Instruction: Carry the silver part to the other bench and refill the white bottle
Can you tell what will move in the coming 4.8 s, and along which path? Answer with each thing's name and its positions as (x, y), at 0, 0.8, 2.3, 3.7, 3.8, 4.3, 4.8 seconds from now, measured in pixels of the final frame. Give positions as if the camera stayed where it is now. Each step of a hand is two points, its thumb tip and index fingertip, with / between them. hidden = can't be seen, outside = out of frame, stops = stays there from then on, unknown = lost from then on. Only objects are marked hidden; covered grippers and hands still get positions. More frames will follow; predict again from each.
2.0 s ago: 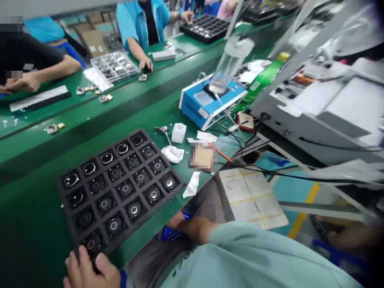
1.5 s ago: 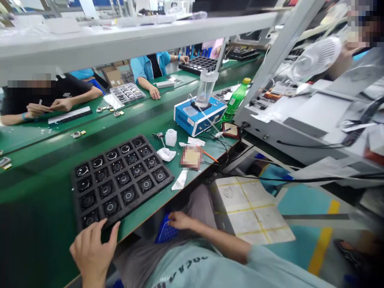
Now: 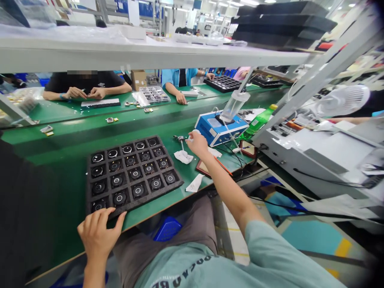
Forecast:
silver pump cap with tube: (181, 138) (181, 135) (198, 131) (159, 182) (159, 183) (164, 179) (178, 173)
small square white bottle: (191, 139) hidden (192, 139) (148, 188) (149, 189) (152, 188) (147, 189)
left hand: (121, 209)/(113, 209) (121, 210)/(113, 210) (120, 210)/(113, 210) (155, 194)/(146, 180) (156, 195)/(146, 182) (154, 196)/(144, 183) (150, 195)/(139, 183)
right hand: (187, 139)/(190, 133) (179, 138)/(189, 120) (193, 133)/(201, 124) (157, 195)/(152, 173) (157, 193)/(152, 176) (164, 190)/(159, 169) (178, 187)/(175, 163)

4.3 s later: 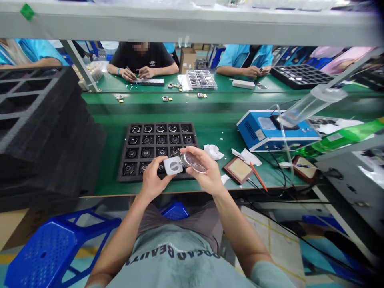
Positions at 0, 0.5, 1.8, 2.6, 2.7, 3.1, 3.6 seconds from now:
silver pump cap with tube: (188, 160) (204, 158) (186, 161) (333, 264) outside hidden hidden
small square white bottle: (173, 166) (168, 165) (177, 169) outside hidden hidden hidden
left hand: (173, 173)/(167, 159) (170, 170)/(163, 157) (178, 175)/(175, 161) outside/(242, 210) unknown
right hand: (185, 169)/(186, 149) (202, 171)/(205, 147) (183, 169)/(179, 151) unknown

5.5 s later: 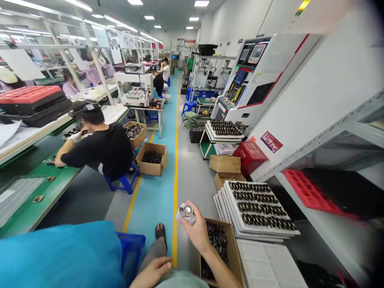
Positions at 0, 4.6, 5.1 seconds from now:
silver pump cap with tube: (188, 211) (176, 68) (176, 65)
small square white bottle: (181, 215) (176, 68) (176, 66)
right hand: (181, 217)/(185, 203) (181, 70)/(181, 71) unknown

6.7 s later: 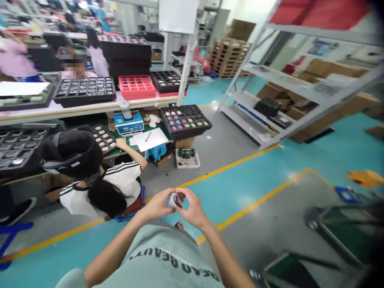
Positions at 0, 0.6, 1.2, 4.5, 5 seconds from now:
silver pump cap with tube: (179, 199) (183, 138) (178, 106) (190, 106) (186, 108)
small square white bottle: (172, 201) (176, 139) (173, 108) (185, 107) (183, 108)
large round white refill bottle: hidden hidden hidden (125, 104) (163, 108)
small white bottle cap: hidden hidden hidden (117, 100) (160, 106)
left hand: (174, 208)/(178, 193) (180, 142)/(179, 136) (140, 119)/(134, 120) (138, 106)/(121, 108) (169, 109)/(158, 108)
right hand: (180, 203)/(175, 190) (179, 140)/(179, 134) (174, 107)/(177, 106) (187, 107)/(190, 106) (183, 110)/(183, 106)

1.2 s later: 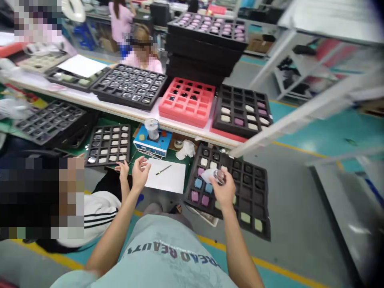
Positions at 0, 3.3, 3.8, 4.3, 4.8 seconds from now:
silver pump cap with tube: (220, 176) (247, 181) (236, 176) (237, 176) (236, 169)
small square white bottle: (208, 175) (237, 176) (232, 175) (230, 173) (226, 166)
large round white refill bottle: hidden (141, 134) (192, 165) stops
small white bottle cap: hidden (130, 128) (190, 160) (191, 159) (193, 163)
left hand: (150, 163)/(144, 158) (158, 144)/(135, 137) (200, 173)/(186, 160) (200, 173)/(187, 159) (196, 175)/(186, 161)
right hand: (211, 177)/(220, 170) (238, 179)/(248, 177) (230, 177)/(235, 169) (231, 176)/(235, 169) (226, 167)/(233, 163)

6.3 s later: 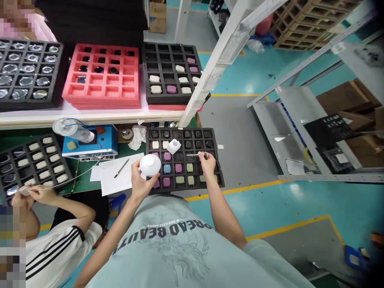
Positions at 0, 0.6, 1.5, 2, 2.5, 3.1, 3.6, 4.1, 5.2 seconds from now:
silver pump cap with tube: (204, 155) (175, 158) hidden hidden hidden (175, 160) stops
large round white refill bottle: (149, 166) (153, 168) (165, 170) (171, 175) (157, 178) (162, 176) (173, 162) (175, 164) (200, 151)
small white bottle cap: (150, 162) (155, 164) hidden hidden hidden hidden (226, 128) (216, 122) hidden
left hand: (158, 173)/(143, 160) (160, 176)/(146, 163) (164, 177)/(160, 161) (171, 184)/(169, 166) (160, 190)/(158, 171) (157, 187)/(160, 168) (176, 171)/(171, 155) (184, 169)/(169, 159) (171, 150)/(167, 142)
right hand: (200, 152)/(203, 153) (193, 157)/(196, 150) (165, 171)/(170, 168) (175, 182)/(173, 168) (158, 183)/(162, 171) (168, 174)/(159, 173) (227, 127)/(231, 127) (221, 117)/(222, 117) (194, 162)/(204, 144)

